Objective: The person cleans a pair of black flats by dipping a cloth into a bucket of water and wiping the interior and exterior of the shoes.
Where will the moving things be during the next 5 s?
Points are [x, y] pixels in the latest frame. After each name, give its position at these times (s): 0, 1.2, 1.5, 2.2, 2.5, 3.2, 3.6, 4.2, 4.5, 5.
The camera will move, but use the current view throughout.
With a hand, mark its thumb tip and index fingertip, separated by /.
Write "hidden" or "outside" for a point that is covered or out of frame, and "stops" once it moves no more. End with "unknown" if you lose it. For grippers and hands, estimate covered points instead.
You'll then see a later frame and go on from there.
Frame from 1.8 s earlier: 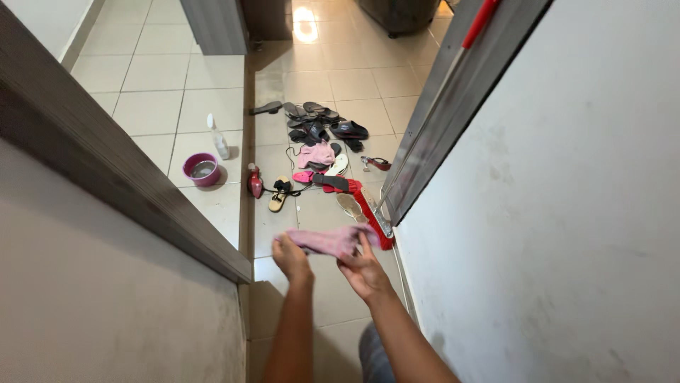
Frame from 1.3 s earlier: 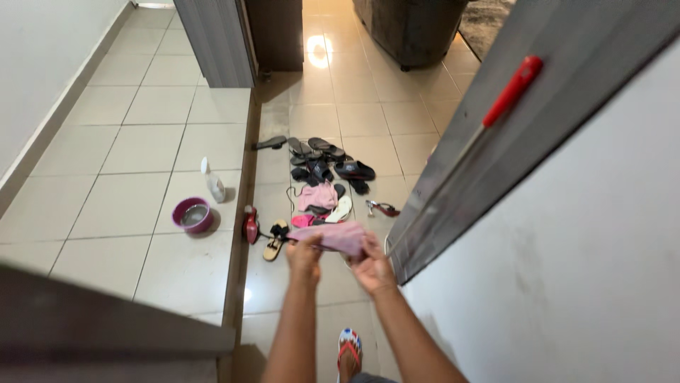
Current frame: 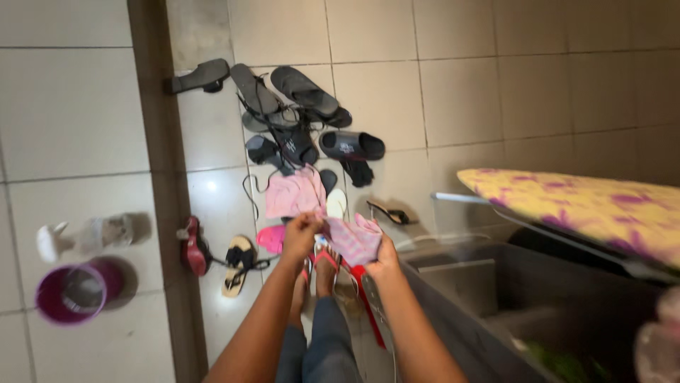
pink cleaning cloth: [354, 238] [346, 212] [330, 237] outside outside outside [71, 369] [84, 269] [118, 247] [100, 260]
black flat shoe with bow: [357, 170] [314, 177] [267, 197] outside outside outside outside [31, 364] [46, 354] [44, 354]
left hand: [321, 222]/[321, 216] [308, 192]/[311, 194] [283, 185]/[288, 205] outside outside outside outside [6, 361]/[12, 372] [9, 349]/[19, 352] [14, 361]/[22, 360]
right hand: [376, 225]/[364, 220] [349, 187]/[351, 184] [319, 211]/[322, 198] outside outside outside [51, 354]/[60, 327] [99, 280]/[92, 270] [132, 269]/[125, 259] [98, 255]/[108, 257]

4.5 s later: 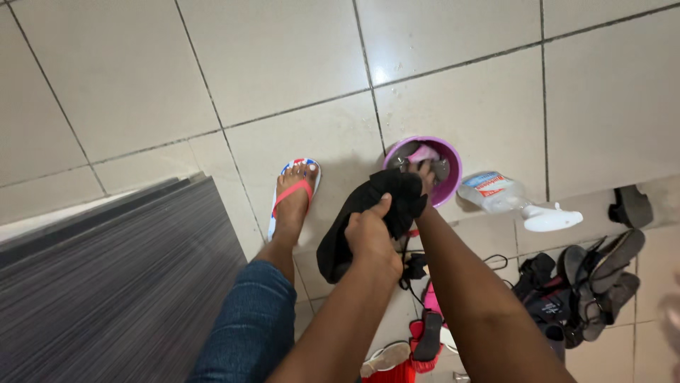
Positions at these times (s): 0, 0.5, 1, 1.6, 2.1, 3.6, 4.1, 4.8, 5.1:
pink cleaning cloth: [423, 157] [422, 162] [413, 166] [427, 161] [417, 173] [423, 176] [425, 172] [419, 183] [427, 174]
black flat shoe with bow: [370, 218] [359, 199] [358, 196] [358, 181] [365, 182] [381, 179] stops
left hand: [387, 194]/[379, 198] [359, 185]/[359, 191] [358, 182]/[357, 192] [357, 175]/[353, 179] [362, 176]/[361, 185] [370, 184]/[374, 179] [372, 186]/[375, 184] stops
right hand: [397, 177]/[404, 161] [431, 164]/[425, 169] [402, 167]/[412, 157] [402, 179]/[419, 157] [426, 151]/[412, 156] [420, 176]/[426, 158] [440, 154]/[424, 165] [426, 163]/[423, 153] [435, 156]/[426, 156]

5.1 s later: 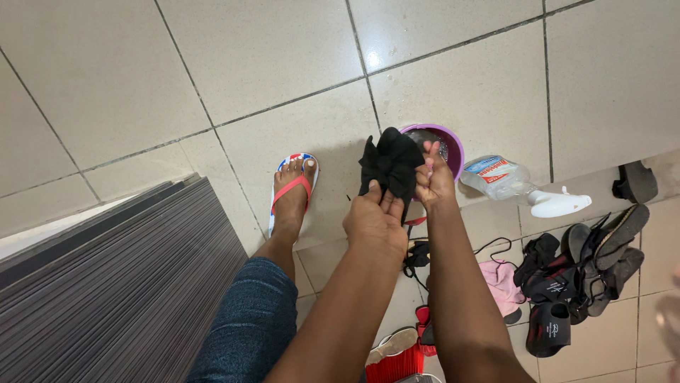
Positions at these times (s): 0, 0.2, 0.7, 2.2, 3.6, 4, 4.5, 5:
pink cleaning cloth: [429, 163] [429, 167] hidden hidden outside outside outside hidden
black flat shoe with bow: [388, 172] [387, 173] [384, 172] [381, 173] hidden hidden hidden outside
right hand: [437, 144]/[427, 144] [453, 137]/[439, 160] [465, 153]/[463, 170] [440, 168]/[431, 179] outside unknown

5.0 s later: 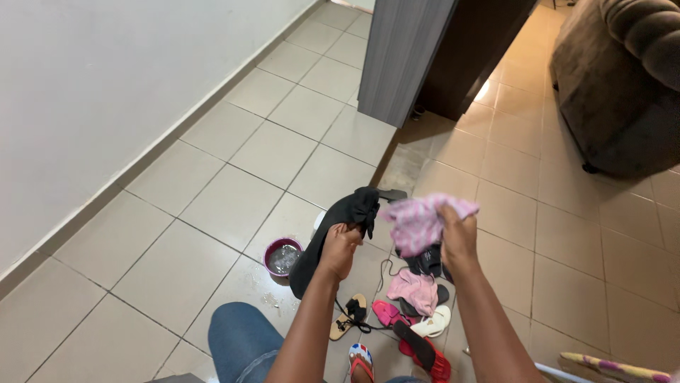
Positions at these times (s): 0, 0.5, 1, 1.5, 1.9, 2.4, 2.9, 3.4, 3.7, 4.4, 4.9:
pink cleaning cloth: [422, 220] [329, 230] [313, 230] [351, 181] [295, 260] [323, 181] [273, 163] [274, 176] [295, 187] [318, 215] [311, 253]
black flat shoe with bow: [334, 232] [300, 279] [302, 287] [308, 260] [281, 308] [270, 256] [256, 228] [257, 241] [278, 245] [289, 261] [287, 234]
left hand: [359, 239]/[353, 234] [351, 258]/[348, 233] [355, 274]/[348, 247] [335, 277]/[337, 251] [329, 278]/[326, 259] [272, 248]/[273, 258] [265, 204]/[283, 215] [260, 205]/[280, 211] [274, 218]/[299, 216] [267, 253]/[287, 251] [266, 228]/[287, 229]
right hand: [441, 204]/[438, 200] [329, 260]/[320, 225] [315, 245]/[319, 230] [369, 171]/[365, 183] [289, 292]/[275, 263] [332, 194]/[335, 190] [271, 167]/[275, 165] [294, 190]/[276, 171] [315, 203]/[305, 185] [317, 215]/[320, 213] [331, 264]/[323, 255]

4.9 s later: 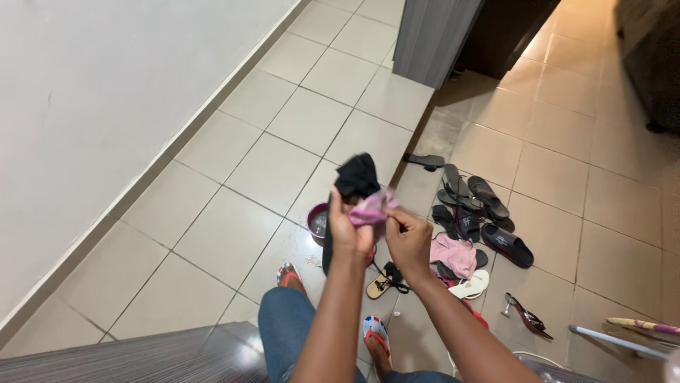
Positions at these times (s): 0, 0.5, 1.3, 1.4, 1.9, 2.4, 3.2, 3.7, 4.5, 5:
pink cleaning cloth: [373, 207] [365, 162] [368, 182] [367, 179] [385, 193] [400, 191] [378, 194] [422, 189] [381, 225] [406, 182]
black flat shoe with bow: [351, 189] [336, 232] [350, 220] [356, 216] [357, 192] [361, 191] [363, 210] [360, 232] [350, 243] [360, 235]
left hand: [330, 184]/[351, 184] [364, 194]/[372, 210] [355, 198]/[368, 192] [353, 196]/[367, 191] [349, 189]/[355, 186] [370, 179]/[367, 173] [351, 197]/[361, 193] [370, 203]/[381, 205] [398, 237]/[400, 219] [395, 237]/[397, 221]
right hand: [393, 218]/[385, 210] [386, 175]/[380, 161] [383, 188]/[372, 179] [395, 177]/[385, 171] [388, 227]/[380, 217] [392, 207]/[392, 194] [406, 219]/[391, 205] [406, 209]/[411, 190] [388, 256]/[377, 228] [413, 191]/[415, 157]

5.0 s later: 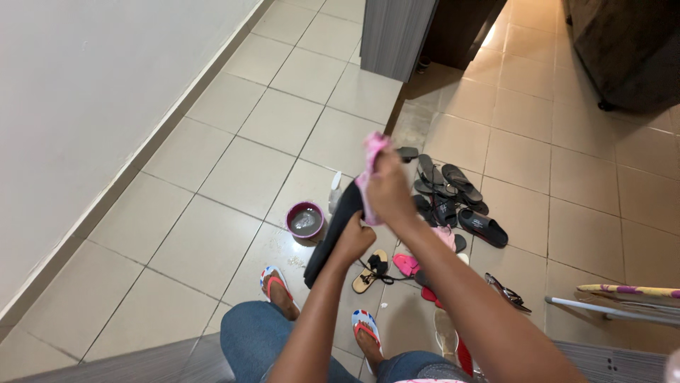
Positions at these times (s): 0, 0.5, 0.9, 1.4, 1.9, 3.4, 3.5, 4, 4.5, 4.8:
pink cleaning cloth: [371, 170] [342, 219] [349, 218] [357, 198] [354, 229] [369, 255] [381, 244] [372, 266] [366, 152] [343, 226]
black flat shoe with bow: [335, 229] [321, 262] [312, 270] [342, 211] [334, 190] [310, 202] [315, 205] [334, 203] [338, 184] [317, 189]
left hand: [369, 228]/[370, 211] [366, 236]/[369, 216] [352, 235]/[354, 220] [332, 213]/[343, 204] [309, 196]/[328, 182] [289, 200]/[290, 190] [293, 201]/[294, 192] [310, 174]/[321, 187] [340, 184]/[346, 179] [314, 189]/[331, 190]
right hand: [378, 178]/[377, 144] [377, 204]/[360, 185] [343, 241]/[322, 226] [375, 219]/[357, 184] [364, 241]/[359, 207] [369, 258]/[373, 232] [379, 242]/[373, 233] [364, 240]/[371, 248] [351, 187]/[353, 171] [352, 264]/[335, 233]

